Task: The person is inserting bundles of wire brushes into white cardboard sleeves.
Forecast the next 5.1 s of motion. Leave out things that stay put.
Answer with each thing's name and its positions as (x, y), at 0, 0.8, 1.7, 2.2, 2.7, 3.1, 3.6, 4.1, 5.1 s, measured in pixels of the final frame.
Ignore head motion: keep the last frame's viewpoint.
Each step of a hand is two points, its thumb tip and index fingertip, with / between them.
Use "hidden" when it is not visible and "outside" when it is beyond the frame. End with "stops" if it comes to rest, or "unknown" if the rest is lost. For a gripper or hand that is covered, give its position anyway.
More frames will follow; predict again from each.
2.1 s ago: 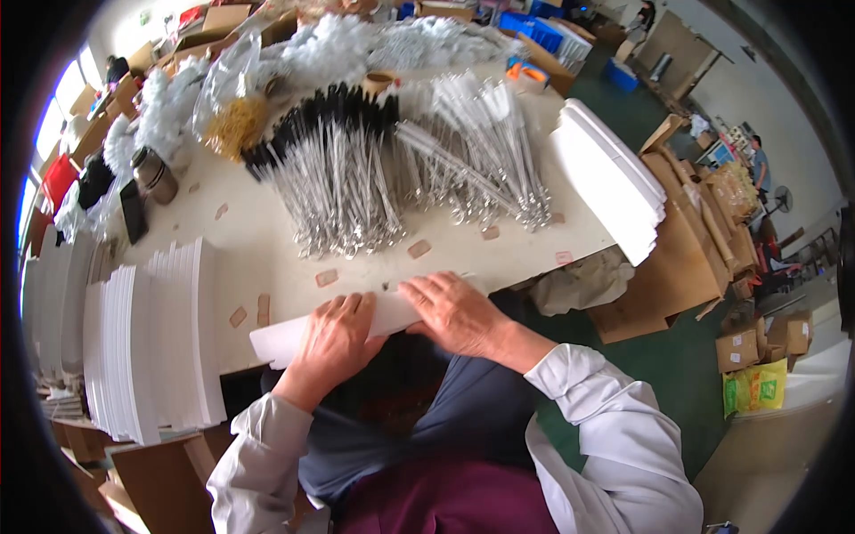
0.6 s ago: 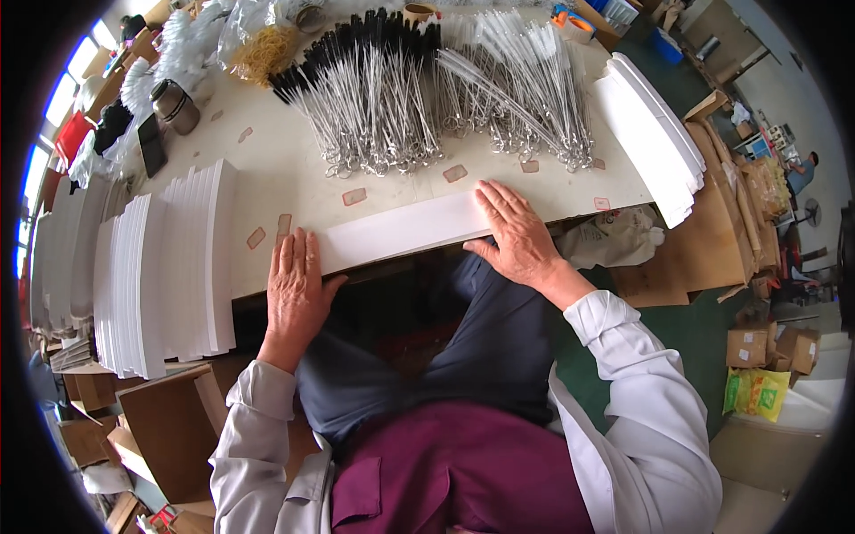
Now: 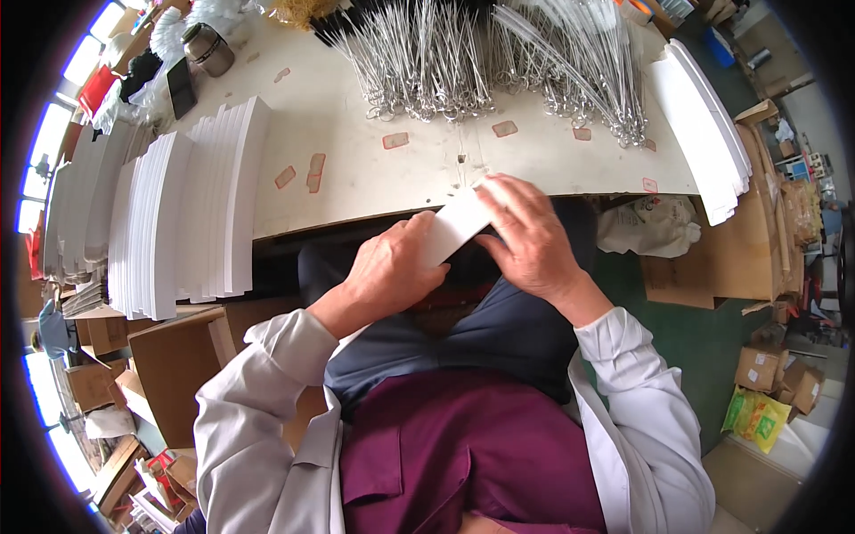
white cardboard sleeve: (452, 227) (419, 270) (418, 294) (426, 301) (428, 303) (430, 305) (422, 303) (415, 299) (413, 295)
left hand: (437, 270)/(427, 219) (433, 297)/(421, 242) (447, 301)/(427, 274) (453, 310)/(425, 267) (446, 315)/(426, 291) (446, 318)/(428, 289) (439, 315)/(422, 284) (440, 309)/(417, 282) (440, 307)/(417, 275)
right hand: (484, 234)/(475, 205) (446, 271)/(443, 267) (440, 292)/(435, 271) (436, 289)/(439, 285) (444, 285)/(446, 292) (445, 287)/(449, 294) (432, 311)/(431, 282) (431, 301)/(426, 277) (439, 291)/(428, 276)

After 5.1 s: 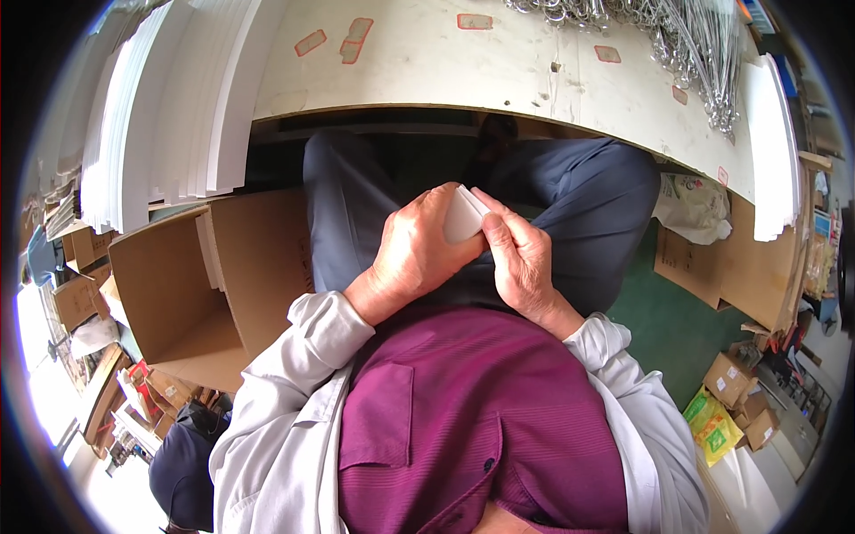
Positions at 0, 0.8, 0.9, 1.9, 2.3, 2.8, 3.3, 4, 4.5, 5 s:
white cardboard sleeve: (462, 218) (453, 223) (453, 221) (346, 2) stops
bundle of black-bristled wire brushes: hidden hidden hidden hidden hidden outside hidden outside (639, 70) (652, 114)
left hand: (478, 232)/(457, 189) (468, 236)/(452, 197) (468, 233)/(451, 194) outside outside outside unknown
right hand: (486, 216)/(473, 194) (465, 232)/(463, 195) (465, 229)/(463, 193) (573, 77)/(573, 74) (568, 83)/(570, 78) (567, 82)/(569, 79) outside outside (637, 82)/(574, 80) (667, 142)/(637, 143)

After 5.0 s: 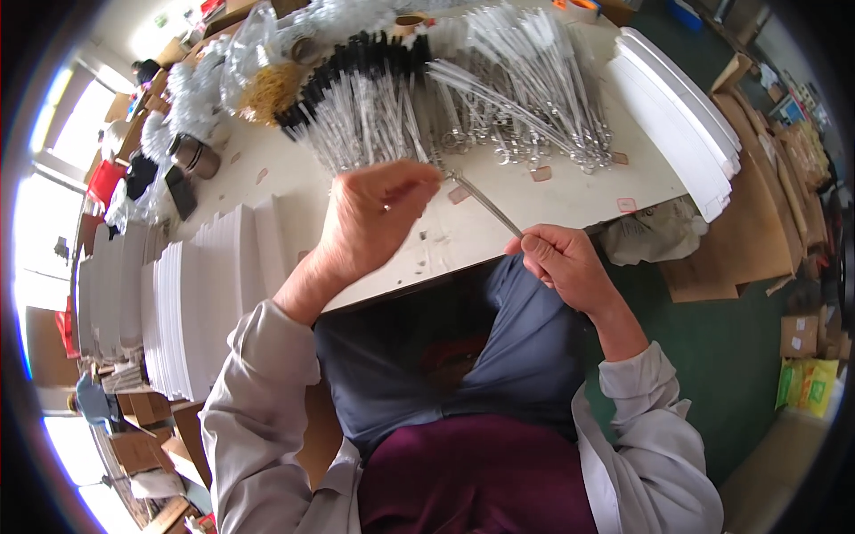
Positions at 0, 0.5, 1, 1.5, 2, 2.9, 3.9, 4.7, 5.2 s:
white cardboard sleeve: (274, 260) (274, 260) (274, 260) (274, 260) (274, 260) (274, 260) (274, 260) (284, 282) (311, 288)
bundle of black-bristled wire brushes: (505, 220) (623, 181) (616, 185) (621, 183) (698, 205) (433, 199) (407, 281) (417, 294) (396, 330)
bundle of white-bristled wire brushes: (497, 104) (497, 104) (494, 104) (474, 72) (393, 50) (377, 259) (399, 275) (412, 293) (389, 334)
left hand: (428, 190)/(434, 185) (544, 171)/(538, 160) (569, 160)/(556, 155) (524, 112)/(519, 114) (323, 3)/(342, 9) (179, 167)/(231, 203) (311, 225)/(319, 229) (306, 308)/(278, 308) (298, 297)/(334, 290)
right hand: (525, 235)/(509, 250) (623, 167)/(608, 169) (618, 169)/(604, 173) (624, 172)/(614, 177) (706, 185)/(673, 180) (430, 183)/(425, 214) (436, 301)/(434, 317) (443, 314)/(442, 324) (435, 352)/(433, 363)

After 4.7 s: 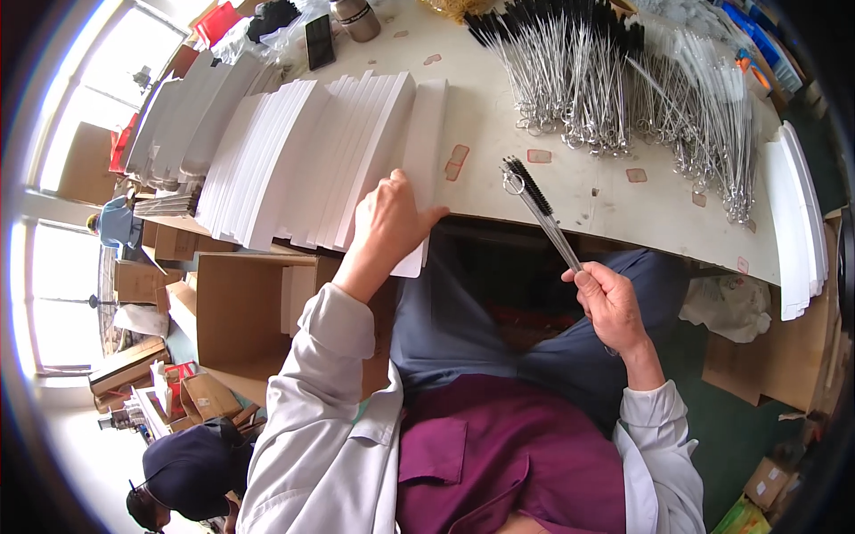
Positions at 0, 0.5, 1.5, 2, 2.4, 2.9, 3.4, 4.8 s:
white cardboard sleeve: (422, 167) (465, 184) (416, 153) (437, 189) (460, 216) (438, 284) (454, 318) (473, 339)
bundle of black-bristled wire brushes: (561, 243) (525, 267) (546, 300) (541, 287) (551, 293) (564, 301) (576, 309) (555, 310)
bundle of white-bristled wire brushes: (553, 240) (515, 267) (534, 297) (536, 288) (544, 296) (554, 305) (564, 314) hidden
left hand: (434, 202)/(400, 190) (446, 186)/(481, 198) (454, 168)/(476, 166) (477, 199)/(498, 203) (512, 293)/(515, 290) (484, 323)/(514, 280) (486, 333)/(489, 302) (506, 347)/(502, 314)
right hand: (578, 273)/(568, 283) (555, 305)/(543, 315) (575, 334)/(564, 346) (545, 293)/(535, 285) (547, 284)/(538, 288) (545, 322)/(543, 323) (593, 321)/(609, 294) (573, 293)/(573, 280)

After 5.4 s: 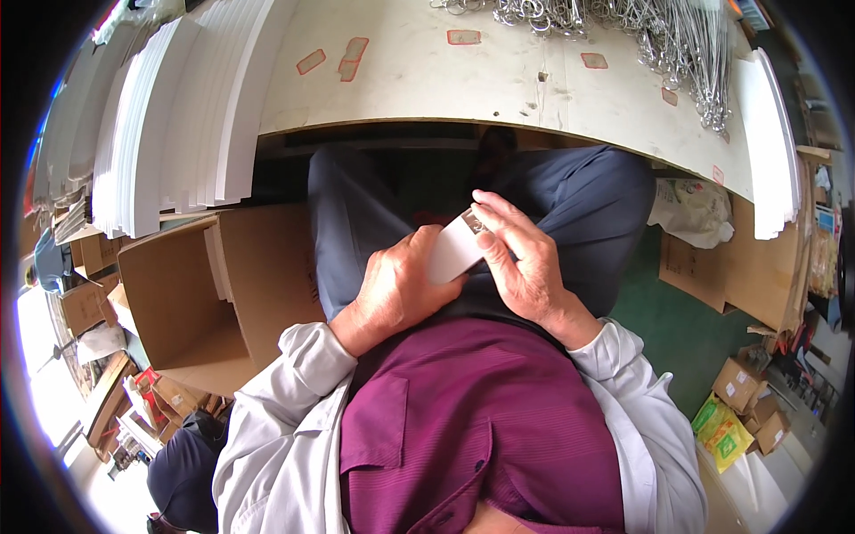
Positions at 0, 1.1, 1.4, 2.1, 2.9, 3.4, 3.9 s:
white cardboard sleeve: (448, 256) (459, 251) (470, 243) (465, 243) (463, 243) (457, 237) (451, 230)
left hand: (458, 279)/(441, 236) (470, 275)/(461, 213) (487, 263)/(479, 204) (479, 255)/(464, 212) (472, 255)/(459, 216) (467, 254)/(452, 209) (464, 246)/(444, 202)
right hand: (479, 237)/(480, 209) (492, 245)/(472, 229) (502, 230)/(500, 204) (478, 232)/(474, 224) (481, 219)/(481, 234) (457, 248)/(461, 208) (452, 236)/(457, 193)

